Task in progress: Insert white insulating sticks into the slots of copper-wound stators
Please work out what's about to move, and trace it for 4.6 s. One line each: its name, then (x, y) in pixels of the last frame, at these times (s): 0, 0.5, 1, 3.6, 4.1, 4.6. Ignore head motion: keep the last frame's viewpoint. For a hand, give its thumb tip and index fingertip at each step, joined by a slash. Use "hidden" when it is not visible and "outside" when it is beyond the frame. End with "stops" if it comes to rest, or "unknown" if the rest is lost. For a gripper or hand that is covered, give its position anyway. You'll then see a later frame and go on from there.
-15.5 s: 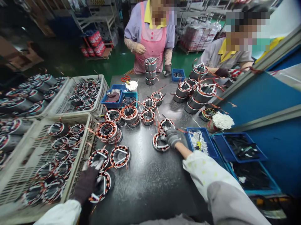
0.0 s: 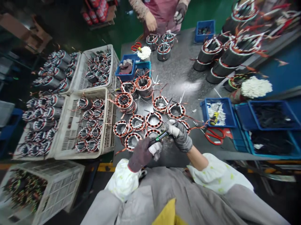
copper-wound stator: (121, 128) (121, 128) (121, 128) (92, 104) stops
copper-wound stator: (133, 142) (133, 142) (133, 142) (86, 125) (104, 102) (103, 101)
right hand: (166, 126)/(166, 128) (265, 108)/(263, 108) (135, 156)/(134, 149) (81, 124)/(88, 124) (97, 106)/(100, 103) (143, 132)/(148, 132)

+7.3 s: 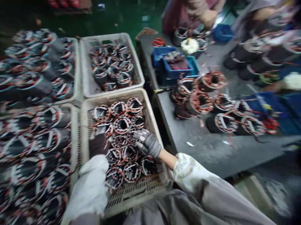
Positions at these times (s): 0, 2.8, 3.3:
copper-wound stator: (223, 123) (118, 155) (120, 143)
copper-wound stator: (250, 126) (152, 171) (144, 122)
left hand: (112, 137)/(108, 138) (127, 157)/(121, 155) (127, 148)/(125, 145)
right hand: (137, 144)/(133, 137) (147, 184)/(149, 180) (133, 132)/(138, 127)

